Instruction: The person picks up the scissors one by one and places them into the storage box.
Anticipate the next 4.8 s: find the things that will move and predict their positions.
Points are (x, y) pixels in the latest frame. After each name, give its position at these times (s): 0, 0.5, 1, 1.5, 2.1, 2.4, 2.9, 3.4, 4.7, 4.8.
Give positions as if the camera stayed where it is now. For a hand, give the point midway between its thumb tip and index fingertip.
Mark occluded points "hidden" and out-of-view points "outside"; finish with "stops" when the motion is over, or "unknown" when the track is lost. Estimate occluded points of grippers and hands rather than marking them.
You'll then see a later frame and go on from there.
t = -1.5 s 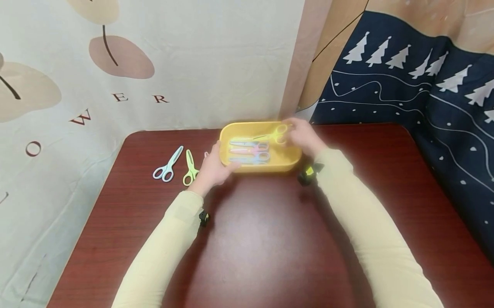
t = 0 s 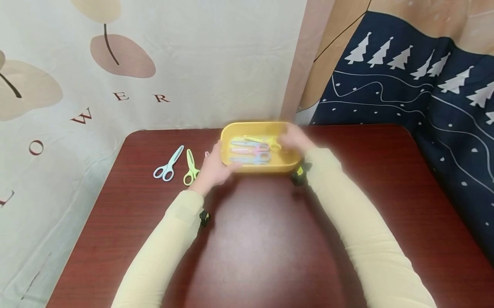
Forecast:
left hand: (222, 151) (222, 151) (222, 150) (222, 150) (222, 151) (223, 150) (223, 150) (222, 150) (206, 159) (204, 160)
right hand: (274, 137) (277, 134) (286, 132) (292, 137) (292, 146) (288, 149) stops

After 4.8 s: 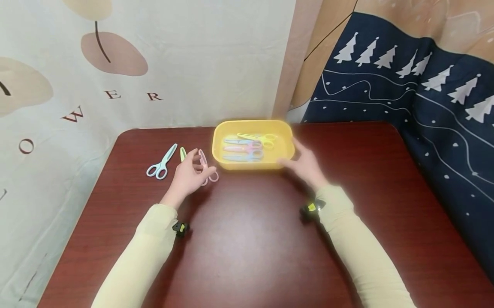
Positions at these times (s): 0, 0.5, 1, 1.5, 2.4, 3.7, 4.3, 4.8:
pink scissors: (206, 167) (206, 167) (206, 168) (206, 167) (205, 167) (202, 165) (200, 161) (206, 157)
green scissors: (184, 157) (187, 155) (184, 163) (184, 163) (184, 163) (173, 172) stops
left hand: (198, 158) (195, 163) (202, 171) (199, 170) (196, 171) (193, 172) (191, 169) (195, 163)

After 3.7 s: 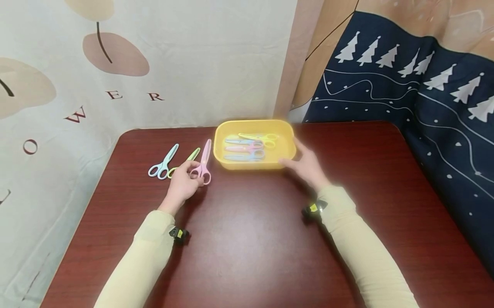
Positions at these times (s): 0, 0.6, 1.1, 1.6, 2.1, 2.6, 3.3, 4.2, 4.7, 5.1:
pink scissors: (203, 165) (202, 161) (207, 157) (214, 149) (224, 144) (235, 140) (250, 133) (260, 133) (261, 139) (262, 142)
left hand: (194, 172) (193, 169) (196, 163) (202, 154) (210, 147) (220, 141) (234, 132) (243, 132) (246, 137) (246, 140)

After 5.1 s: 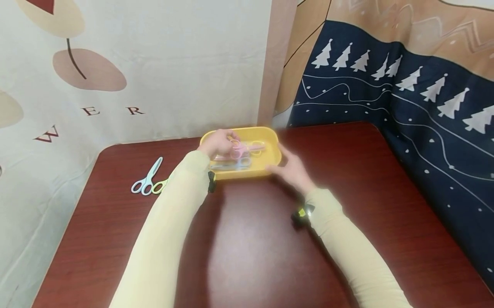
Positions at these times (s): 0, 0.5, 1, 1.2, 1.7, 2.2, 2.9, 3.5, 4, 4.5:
left hand: (231, 148) (230, 147) (224, 143) (221, 143) (208, 147) (192, 154) (170, 166) (157, 175) (156, 180) (158, 184)

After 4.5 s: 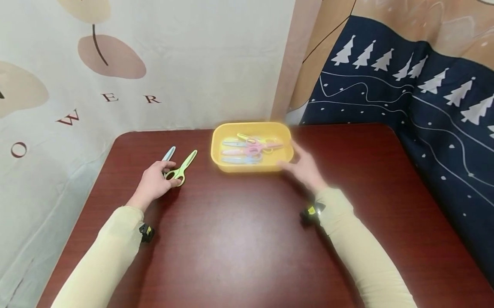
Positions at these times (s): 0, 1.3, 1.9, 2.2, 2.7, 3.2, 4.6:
green scissors: (181, 170) (184, 167) (185, 170) (184, 168) (185, 164) (185, 161) (195, 151)
left hand: (171, 174) (175, 173) (176, 171) (173, 167) (172, 162) (172, 159) (183, 148)

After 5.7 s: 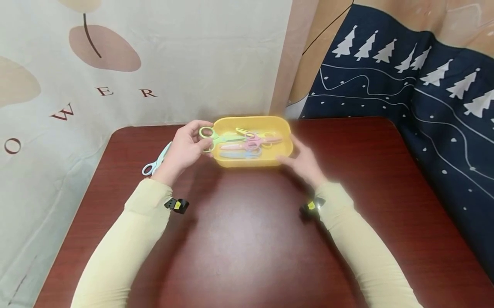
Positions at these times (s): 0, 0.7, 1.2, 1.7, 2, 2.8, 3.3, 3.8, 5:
green scissors: (219, 139) (236, 136) (244, 138) (250, 142) (252, 144) (254, 147) (258, 154) stops
left hand: (205, 134) (221, 128) (228, 130) (234, 135) (237, 136) (240, 139) (234, 143) (229, 140) (207, 141)

